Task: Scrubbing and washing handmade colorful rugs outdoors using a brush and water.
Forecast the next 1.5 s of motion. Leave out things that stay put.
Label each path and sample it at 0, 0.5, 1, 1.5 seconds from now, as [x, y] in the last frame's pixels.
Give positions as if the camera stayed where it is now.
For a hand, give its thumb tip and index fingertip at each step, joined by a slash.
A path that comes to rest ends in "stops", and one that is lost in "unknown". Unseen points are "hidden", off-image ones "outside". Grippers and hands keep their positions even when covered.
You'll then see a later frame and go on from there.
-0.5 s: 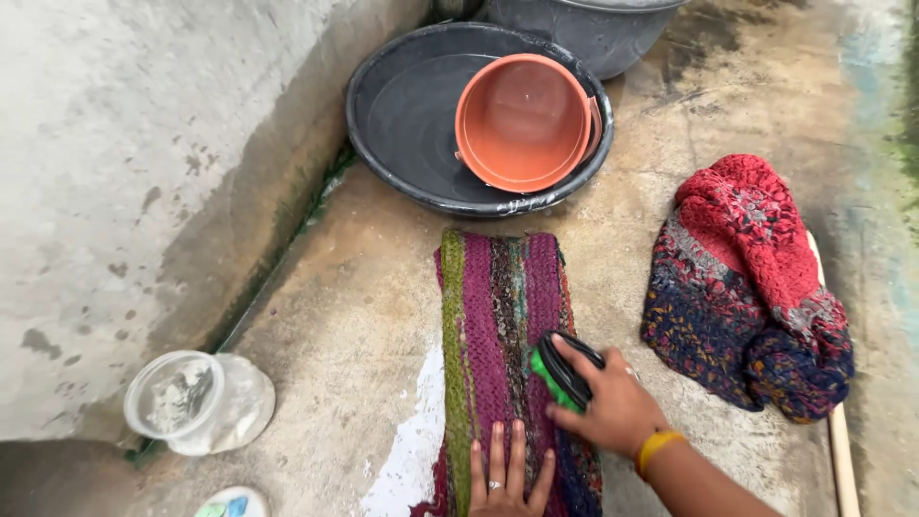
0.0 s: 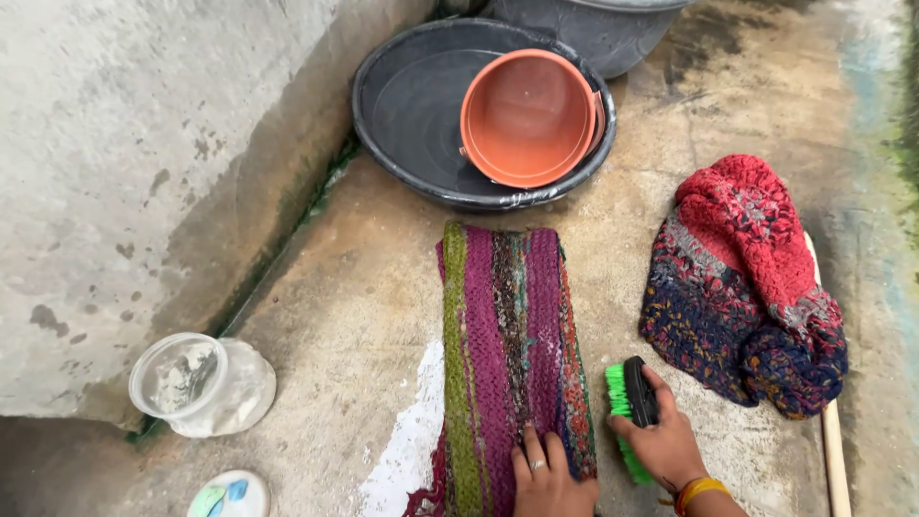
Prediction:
black scrub brush with green bristles: [633, 409] [627, 392] [486, 389] [456, 268]
left hand: [597, 490]/[577, 472] outside/[531, 478] outside/[469, 417] outside/[480, 411]
right hand: [613, 419]/[648, 371] [600, 381]/[650, 355] [468, 419]/[471, 364] [442, 303]/[443, 261]

